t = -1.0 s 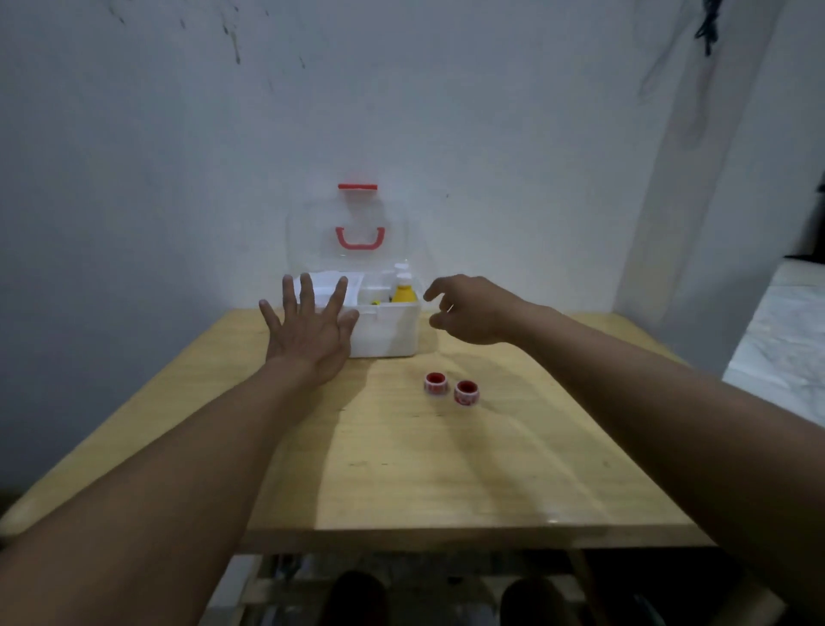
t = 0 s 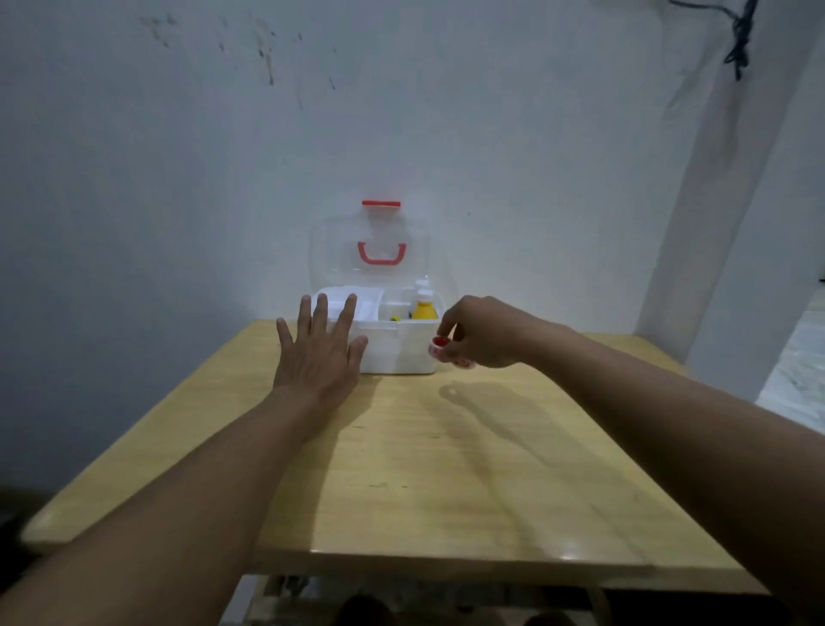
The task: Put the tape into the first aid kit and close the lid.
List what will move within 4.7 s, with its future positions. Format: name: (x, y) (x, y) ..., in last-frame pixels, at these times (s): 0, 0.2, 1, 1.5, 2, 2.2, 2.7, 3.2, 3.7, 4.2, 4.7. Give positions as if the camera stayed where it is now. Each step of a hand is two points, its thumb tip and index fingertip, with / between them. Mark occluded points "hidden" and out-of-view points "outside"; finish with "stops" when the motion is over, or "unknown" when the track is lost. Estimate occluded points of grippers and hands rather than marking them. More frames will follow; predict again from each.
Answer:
pair of red and white tape rolls: (449, 351) (418, 296) (336, 292) (338, 298) stops
clear first aid kit lid with red handle and latch: (376, 249) (376, 249) (376, 249) (376, 249) (376, 249) (376, 249) (376, 249) (379, 270) (376, 303) (376, 303) (415, 303)
left hand: (360, 334)/(350, 294) (361, 336)/(349, 296) (356, 335)/(346, 296) (354, 330)/(348, 297) (354, 328)/(350, 308) (353, 313)/(350, 293) (355, 223)/(345, 193) (331, 230)/(335, 243) (371, 313)/(341, 283) (357, 337)/(332, 284) (393, 331)/(369, 280)
right hand: (432, 348)/(446, 356) (401, 296)/(410, 291) (339, 289)/(325, 280) (340, 294)/(343, 292) (345, 296)/(348, 292) (361, 258)/(359, 267) (418, 210)/(432, 205) (416, 240)/(425, 243) (380, 311)/(408, 304) (394, 341)/(419, 286) (447, 336)/(464, 284)

